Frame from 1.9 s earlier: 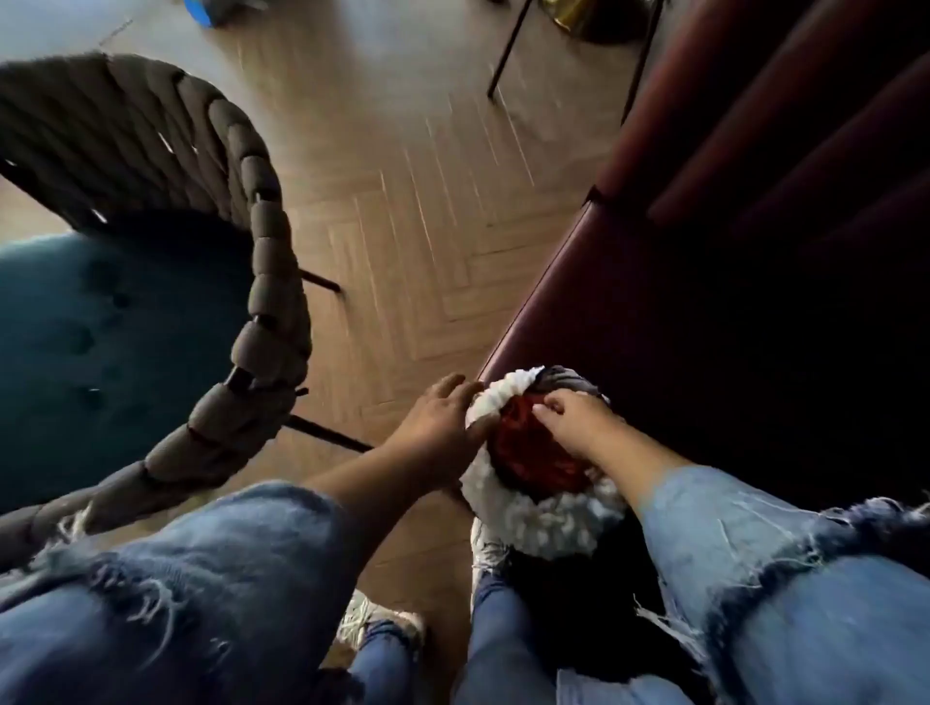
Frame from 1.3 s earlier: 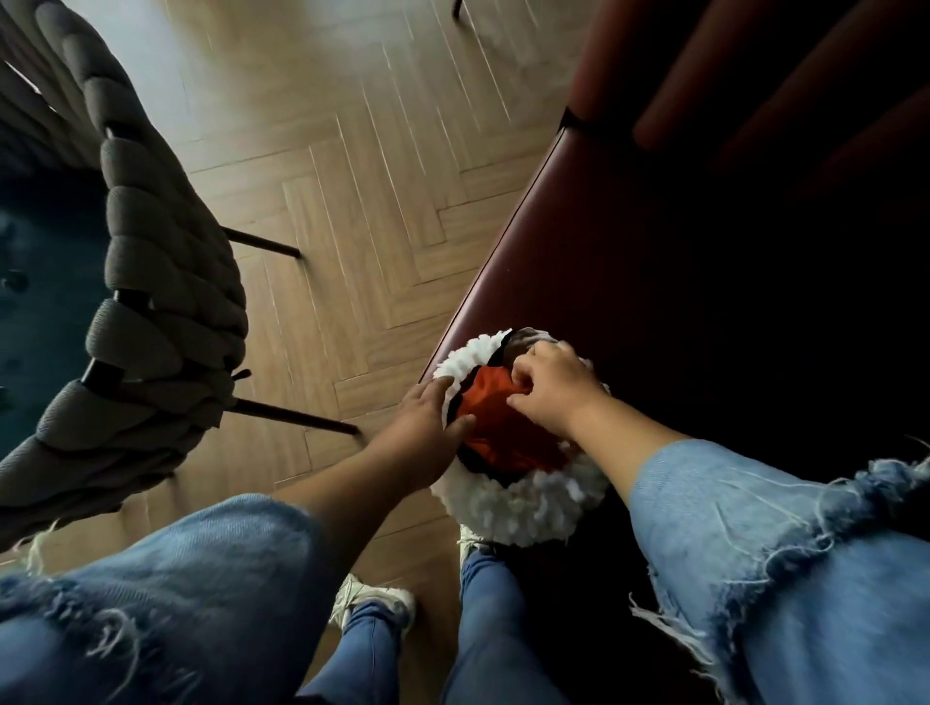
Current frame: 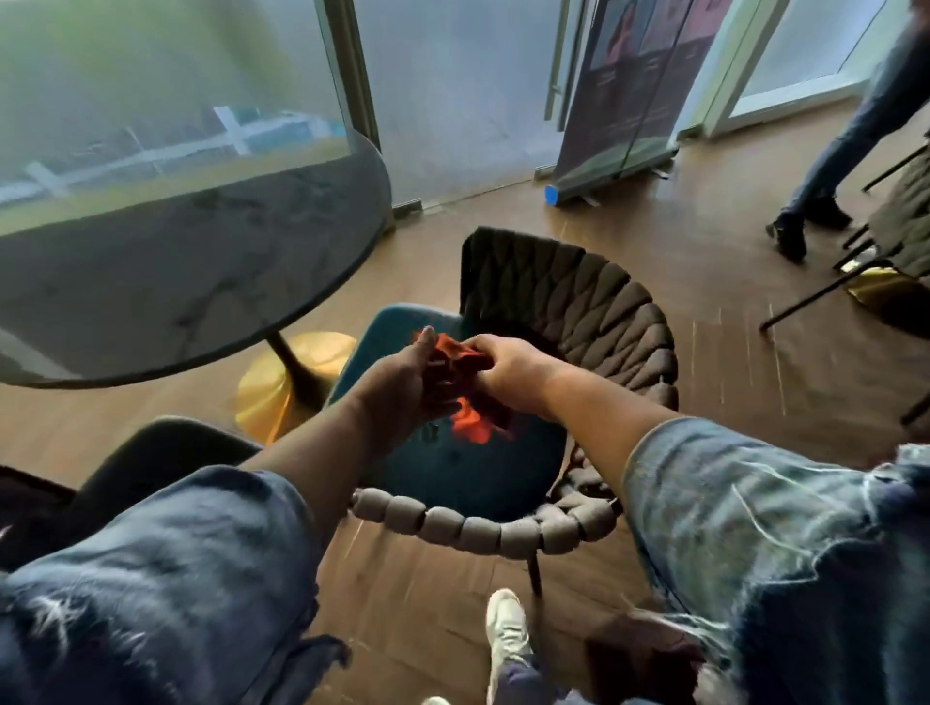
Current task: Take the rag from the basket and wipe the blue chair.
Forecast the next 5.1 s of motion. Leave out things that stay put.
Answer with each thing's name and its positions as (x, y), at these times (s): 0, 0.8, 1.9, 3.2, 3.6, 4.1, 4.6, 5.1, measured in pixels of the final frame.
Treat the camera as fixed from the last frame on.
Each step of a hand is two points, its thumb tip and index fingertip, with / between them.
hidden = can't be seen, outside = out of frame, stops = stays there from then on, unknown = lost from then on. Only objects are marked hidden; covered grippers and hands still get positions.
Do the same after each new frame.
red ruffled rag: (462, 387) (449, 393) (434, 402) (372, 403) (347, 400) (354, 416) (430, 411) (487, 395)
left hand: (432, 334)/(467, 356) (392, 403)/(388, 403) (363, 439)/(366, 410) (339, 444)/(330, 417) (313, 441)/(312, 424) (315, 448)/(308, 421) (368, 428)/(359, 404) (414, 415)/(409, 388)
right hand: (459, 375)/(452, 362) (465, 402)/(456, 388) (411, 416)/(409, 395) (352, 419)/(343, 399) (325, 416)/(315, 400) (339, 444)/(324, 431) (418, 424)/(405, 410) (470, 403)/(464, 384)

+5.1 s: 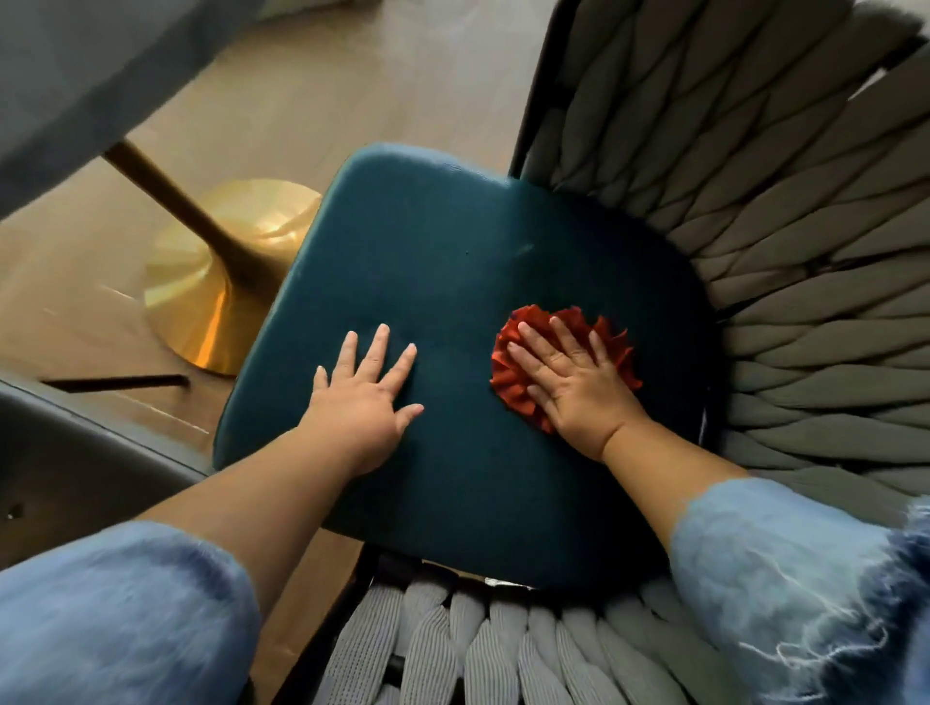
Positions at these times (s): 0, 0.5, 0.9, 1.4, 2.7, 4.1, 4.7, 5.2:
red ruffled rag: (562, 366) (582, 321) (571, 287) (550, 242) (435, 210) (536, 329) (548, 486) (589, 384)
left hand: (420, 398)/(411, 337) (419, 365)/(406, 297) (424, 370)/(409, 296) (422, 370)/(406, 298) (423, 370)/(406, 298) (383, 418)/(374, 358) (445, 420)/(446, 360) (458, 397)/(452, 337)
right hand: (530, 381)/(517, 336) (542, 332)/(540, 288) (534, 301)/(529, 258) (514, 251)/(516, 209) (403, 226)/(386, 187) (492, 356)/(485, 310) (548, 551)/(507, 522) (557, 418)/(533, 372)

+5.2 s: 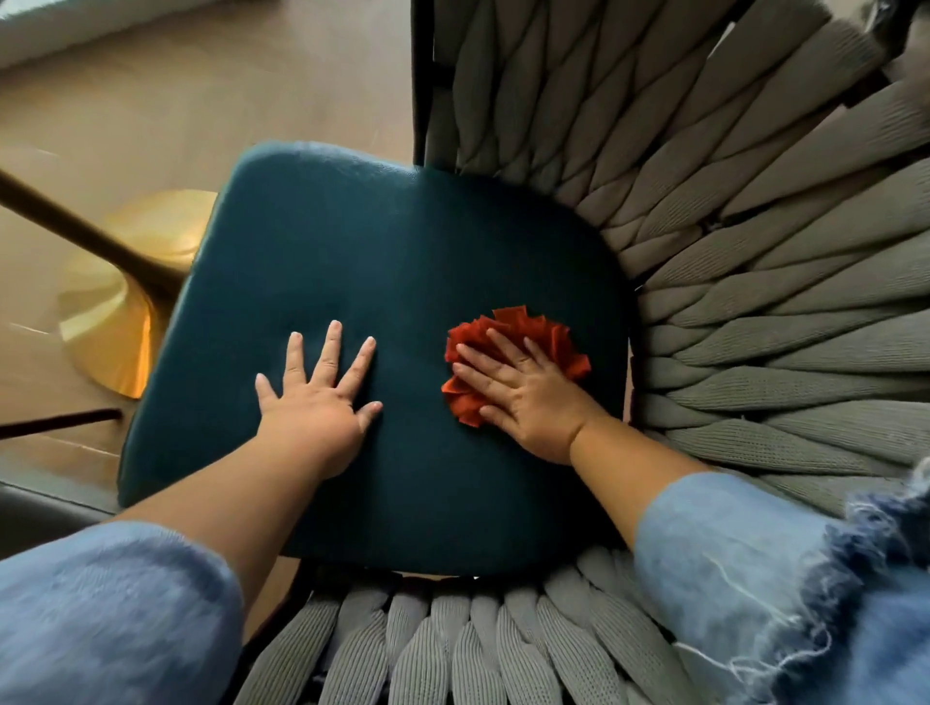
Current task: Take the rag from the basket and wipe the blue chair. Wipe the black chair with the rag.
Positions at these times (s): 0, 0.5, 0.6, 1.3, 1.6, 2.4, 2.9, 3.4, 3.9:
red ruffled rag: (511, 366) (415, 300) (410, 341) (367, 343) (370, 343) (315, 399) outside outside outside
left hand: (380, 396)/(367, 336) (316, 385)/(278, 328) (276, 405)/(212, 350) (248, 434)/(210, 369) (241, 433)/(208, 368) (31, 609)/(43, 531) outside outside outside
right hand: (482, 404)/(456, 361) (373, 336)/(356, 289) (383, 388)/(352, 349) (329, 385)/(307, 338) (339, 385)/(319, 338) (326, 417)/(293, 405) outside outside (1, 654)/outside

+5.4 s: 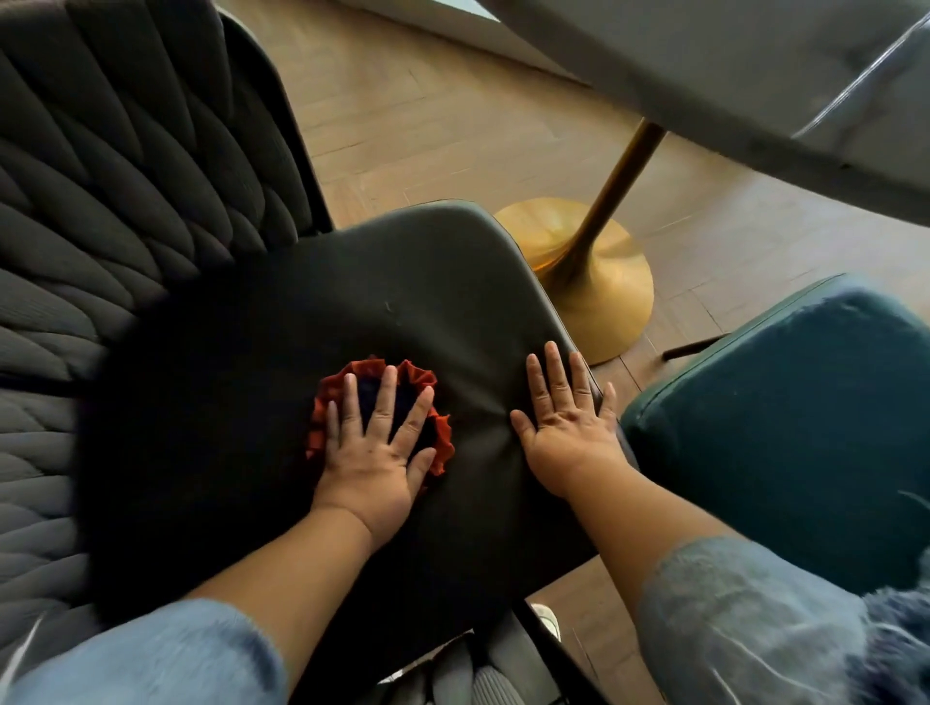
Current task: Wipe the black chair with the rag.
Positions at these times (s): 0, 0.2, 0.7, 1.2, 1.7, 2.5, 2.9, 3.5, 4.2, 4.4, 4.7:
red ruffled rag: (378, 422) (355, 375) (400, 401) (428, 401) (399, 384) (356, 441) (358, 444) (376, 446) (431, 425) (504, 412) (401, 455)
left hand: (436, 440)/(423, 379) (408, 391)/(398, 333) (448, 426)/(451, 365) (476, 432)/(496, 380) (447, 408)/(447, 350) (411, 460)/(395, 395) (215, 525)/(164, 471) (253, 524)/(178, 475) (264, 524)/(179, 474) stops
right hand: (514, 408)/(531, 354) (513, 409)/(530, 355) (512, 411)/(529, 357) (513, 412)/(528, 357) (512, 411)/(529, 358) (513, 411)/(528, 357) (281, 504)/(275, 430) (343, 483)/(317, 432) (380, 438)/(378, 380) (452, 415)/(459, 364) (356, 490)/(340, 427)

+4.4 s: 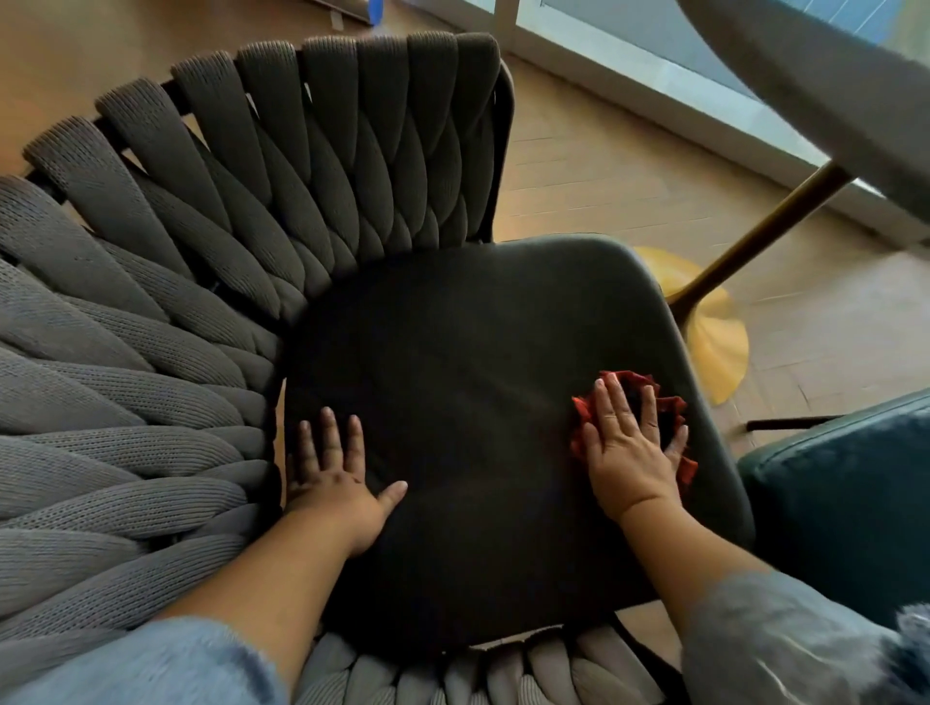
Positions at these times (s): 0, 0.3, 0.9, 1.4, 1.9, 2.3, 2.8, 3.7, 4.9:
red ruffled rag: (632, 430) (539, 444) (539, 382) (507, 317) (494, 355) (628, 451) (570, 491) (561, 495) (737, 481)
left hand: (407, 475)/(349, 415) (407, 475)/(349, 413) (421, 431)/(383, 366) (419, 432)/(383, 368) (423, 434)/(384, 368) (431, 436)/(388, 376) (445, 455)/(418, 392) (342, 474)/(334, 414) (653, 486)/(600, 425)
right hand: (583, 422)/(594, 379) (495, 465)/(488, 408) (503, 397)/(503, 351) (475, 336)/(470, 289) (458, 375)/(453, 327) (582, 459)/(591, 407) (533, 529)/(516, 467) (539, 541)/(507, 487) (762, 430)/(727, 415)

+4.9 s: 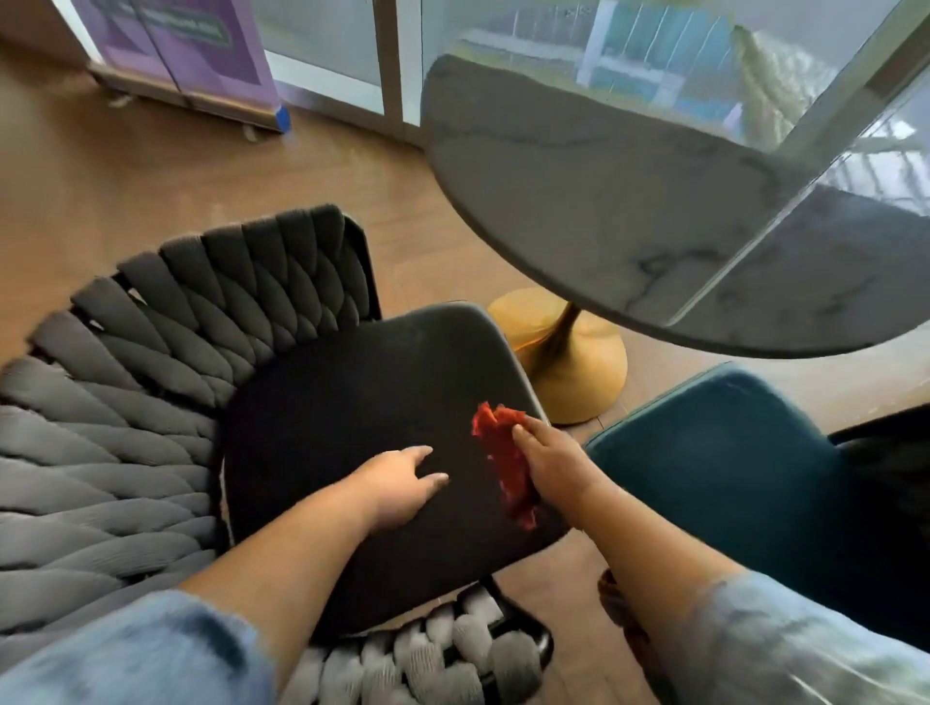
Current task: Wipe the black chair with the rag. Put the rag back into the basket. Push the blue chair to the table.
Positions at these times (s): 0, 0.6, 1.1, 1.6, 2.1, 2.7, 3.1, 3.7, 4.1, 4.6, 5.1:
red ruffled rag: (506, 459) (641, 596) outside outside outside hidden hidden hidden hidden hidden hidden
blue-seated chair with woven back: (777, 501) (777, 501) (777, 501) (777, 501) (777, 501) (777, 501) outside outside outside outside outside
left hand: (446, 471)/(428, 441) (601, 566)/(591, 511) outside outside outside outside outside/(792, 700) outside outside/(919, 694) outside outside
right hand: (511, 426)/(501, 420) (740, 579)/(662, 544) outside outside outside outside outside outside outside outside outside

